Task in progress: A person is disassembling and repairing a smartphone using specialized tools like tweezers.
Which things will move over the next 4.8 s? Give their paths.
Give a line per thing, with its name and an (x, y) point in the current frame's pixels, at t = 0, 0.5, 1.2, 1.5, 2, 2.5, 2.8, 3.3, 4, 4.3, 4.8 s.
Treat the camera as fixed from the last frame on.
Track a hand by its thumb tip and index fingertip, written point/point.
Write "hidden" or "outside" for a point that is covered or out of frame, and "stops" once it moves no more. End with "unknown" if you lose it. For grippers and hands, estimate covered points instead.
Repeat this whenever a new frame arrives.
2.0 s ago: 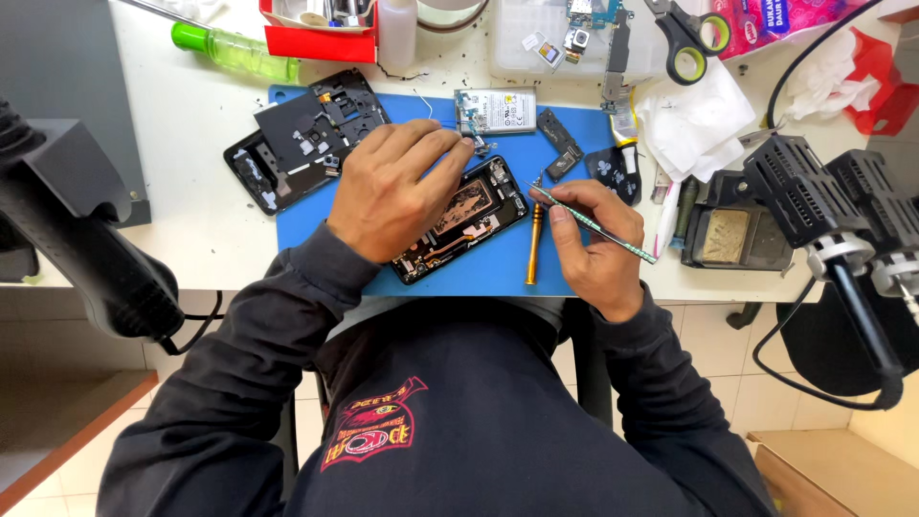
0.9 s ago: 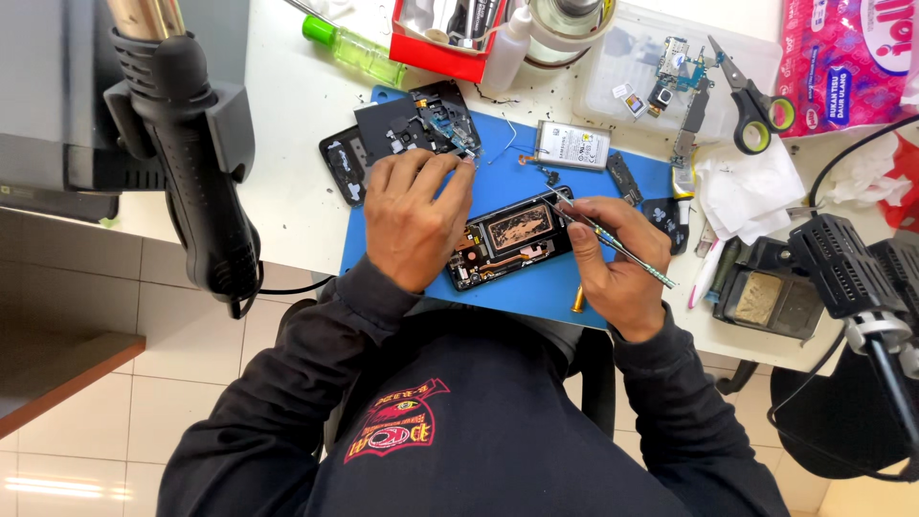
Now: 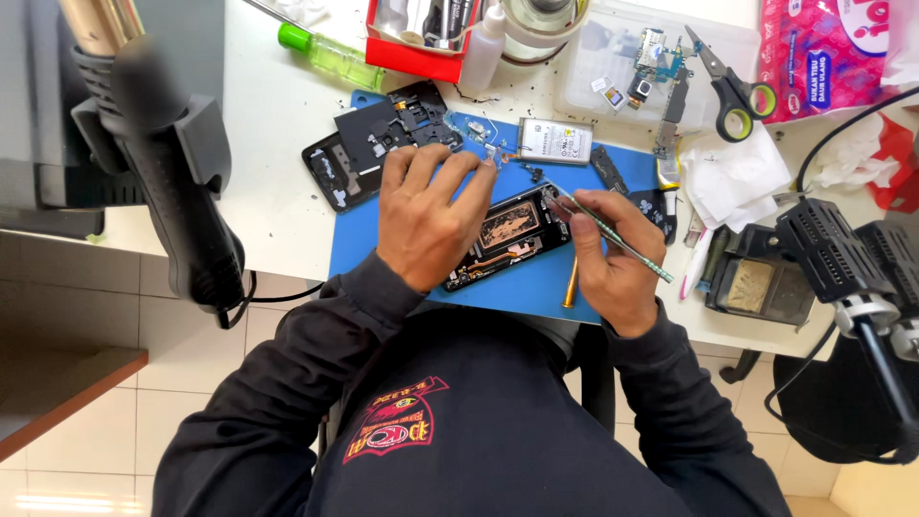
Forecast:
green patterned tweezers: (612, 237) (584, 221) (624, 237) (640, 236) (645, 228) (655, 173) (644, 154) (683, 189) (589, 217) (596, 214) (608, 235)
small blue circuit board: (481, 139) (495, 146) (549, 144) (566, 138) (584, 144) (615, 87) (606, 90) stops
left hand: (489, 172)/(489, 169) (510, 191)/(513, 189) (557, 185)/(565, 186) (569, 183)/(578, 176) (577, 177)/(595, 159) (565, 181)/(574, 165) (567, 188)/(572, 173) (562, 193)/(571, 173) (562, 186)/(581, 174) (587, 210)/(612, 199) (603, 232)/(618, 227)
right hand: (582, 212)/(581, 198) (553, 213)/(566, 186) (592, 220)/(601, 205) (608, 218)/(616, 202) (619, 211)/(627, 197) (624, 146)/(638, 133) (611, 127)/(627, 112) (637, 162)/(655, 149) (573, 238)/(586, 200) (612, 243)/(624, 212) (637, 230)/(616, 228)

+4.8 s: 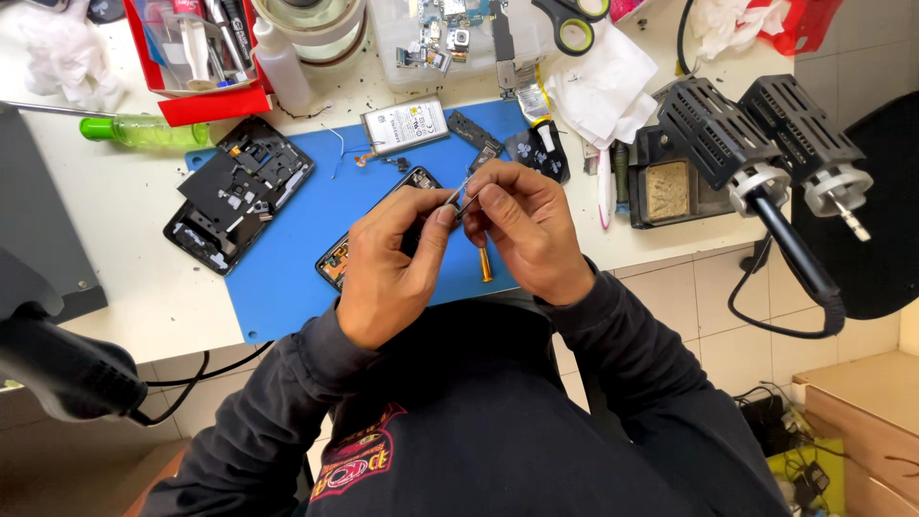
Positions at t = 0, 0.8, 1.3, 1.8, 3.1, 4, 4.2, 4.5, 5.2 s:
green patterned tweezers: (451, 205) (439, 201) (448, 209) (454, 224) (446, 209) (457, 202) (430, 193) (429, 175) (439, 169)
gold precision screwdriver: (484, 258) (492, 203) (502, 203) (499, 213) (523, 217) (519, 208) (499, 201) (489, 198) (477, 192)
left hand: (442, 205)/(459, 193) (436, 196)/(450, 186) (445, 202)/(461, 196) (452, 214)/(470, 212) (449, 213)/(460, 204) (452, 217)/(450, 206) (426, 204)/(426, 193) (416, 183)/(414, 180) (413, 178)/(417, 183)
right hand: (488, 187)/(469, 191) (490, 217)/(491, 194) (509, 195)/(489, 179) (499, 204)/(485, 202) (524, 194)/(508, 198) (514, 208)/(502, 183) (499, 203)/(486, 182) (486, 196)/(476, 173) (468, 184)/(463, 169)

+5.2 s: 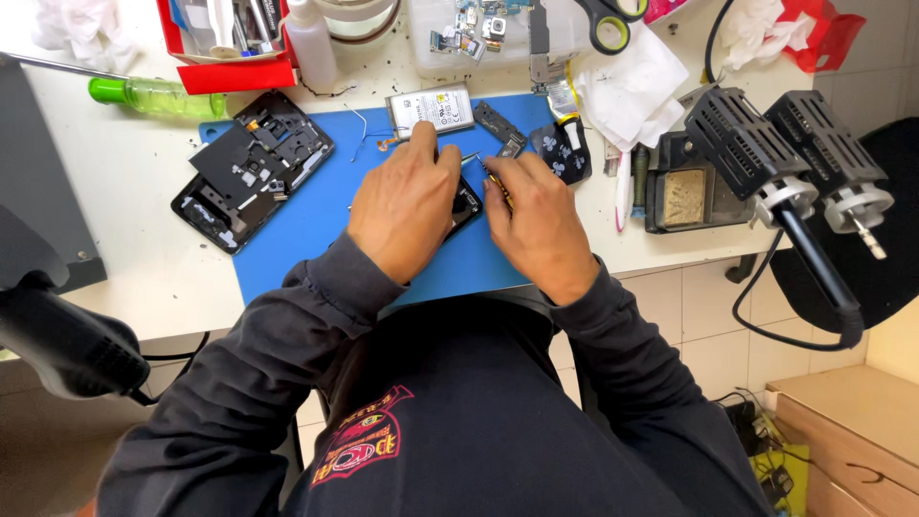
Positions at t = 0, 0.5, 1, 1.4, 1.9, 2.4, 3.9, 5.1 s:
green patterned tweezers: (464, 161) (465, 161) (499, 198) (532, 211) (580, 220) (581, 219) (565, 216) (578, 222)
gold precision screwdriver: (498, 187) (490, 181) (539, 212) (570, 235) (616, 258) hidden (619, 245) hidden
left hand: (436, 168)/(440, 174) (437, 169)/(440, 172) (468, 213)/(470, 217) (503, 229)/(506, 231) (551, 225)/(556, 227) (552, 226)/(555, 227) (556, 217)/(553, 217) (552, 226)/(548, 231)
right hand: (491, 179)/(487, 163) (485, 176)/(480, 168) (530, 206)/(527, 189) (565, 227)/(561, 203) (612, 244)/(609, 229) (602, 240)/(595, 224) (620, 240)/(613, 227) (599, 243)/(592, 229)

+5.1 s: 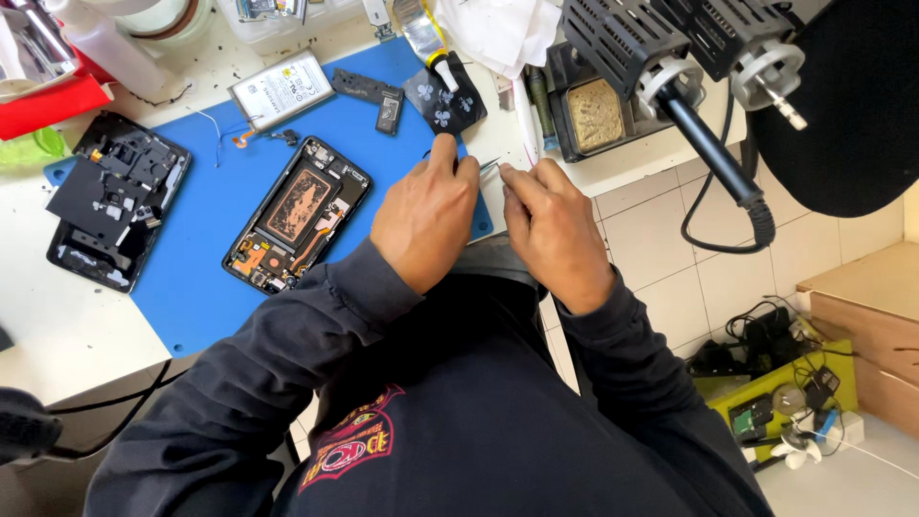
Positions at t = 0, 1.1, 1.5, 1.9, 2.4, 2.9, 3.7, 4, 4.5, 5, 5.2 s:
green patterned tweezers: (484, 169) (466, 172) (470, 174) (483, 164) (483, 167) (484, 167) (446, 160) (400, 177) (228, 211) (232, 234) (214, 236)
gold precision screwdriver: hidden (523, 186) (520, 184) (520, 184) hidden hidden (509, 179) (470, 180) (423, 193) (379, 205) (379, 205)
left hand: (456, 181)/(454, 187) (465, 181)/(466, 169) (468, 183)/(469, 182) (474, 170)/(468, 171) (474, 171)/(459, 179) (472, 174)/(459, 183) (439, 169)/(463, 166) (394, 169)/(419, 167) (205, 189)/(209, 167) (217, 238)/(216, 235) (201, 242)/(203, 241)
right hand: (509, 187)/(501, 173) (520, 178)/(510, 166) (516, 176)/(506, 162) (517, 177)/(508, 167) (505, 182)/(496, 166) (507, 185)/(496, 170) (503, 170)/(493, 145) (460, 168)/(451, 145) (390, 180)/(364, 161) (252, 253)/(237, 198) (228, 240)/(208, 220)

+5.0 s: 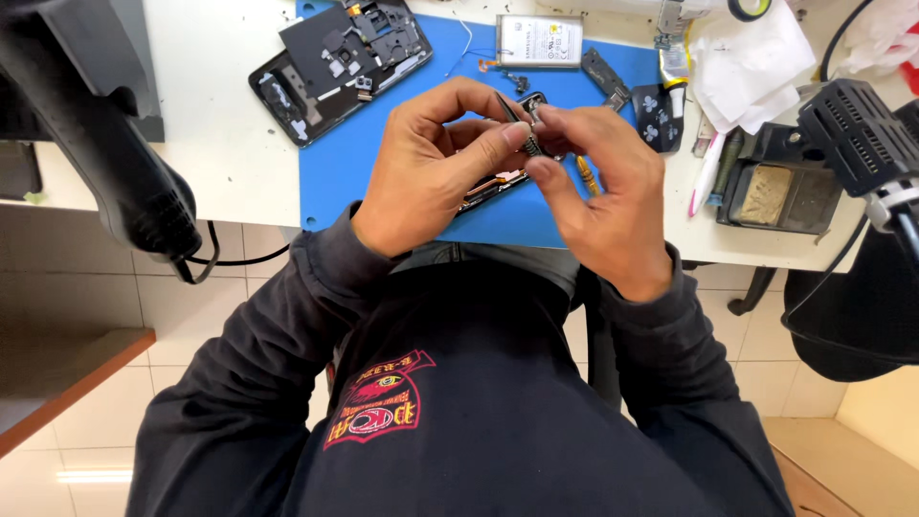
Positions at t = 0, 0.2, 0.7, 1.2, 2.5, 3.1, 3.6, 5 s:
green patterned tweezers: (527, 136) (502, 130) (524, 160) (533, 146) (508, 190) (502, 204) (522, 199) (504, 165)
open phone chassis with copper interior: (491, 172) (491, 172) (491, 172) (491, 172) (491, 172) (485, 157) (491, 157) (466, 128)
left hand: (520, 134)/(508, 131) (501, 129)/(493, 129) (457, 107)/(459, 123) (418, 123)/(434, 137) (410, 155)/(399, 164) (433, 246)/(404, 161) (451, 222)/(410, 139) (398, 143)/(389, 89)
right hand: (538, 161)/(548, 108) (504, 140)/(498, 114) (523, 173)/(516, 106) (502, 142)/(499, 115) (467, 178)/(463, 164) (461, 193)/(456, 185) (472, 182)/(467, 168) (473, 144)/(474, 116)

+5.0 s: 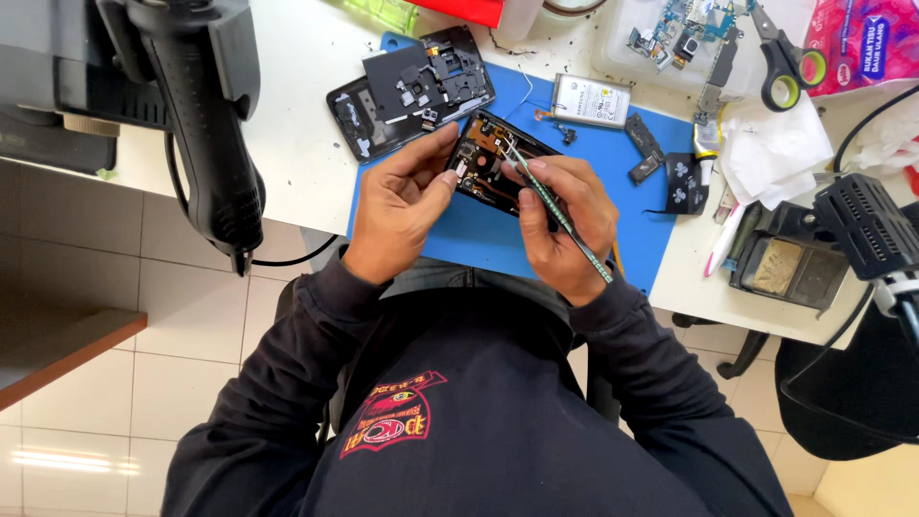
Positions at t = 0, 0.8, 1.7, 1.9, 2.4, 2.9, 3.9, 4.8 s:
green patterned tweezers: (556, 210) (567, 216) (543, 222) (544, 223) (530, 241) (544, 243) (560, 221) (527, 251)
open phone chassis with copper interior: (514, 169) (502, 198) (501, 217) (503, 218) (509, 220) (515, 226) stops
left hand: (453, 175)/(454, 126) (441, 139)/(459, 106) (456, 147)/(467, 106) (458, 148)/(468, 108) (464, 145)/(490, 128) (472, 149)/(499, 138) stops
right hand: (530, 187)/(535, 163) (527, 198)/(528, 177) (501, 208)/(498, 195) (502, 207)/(499, 194) (497, 225)/(488, 215) (504, 225)/(495, 210) (518, 200)/(508, 189) (496, 232)/(487, 204)

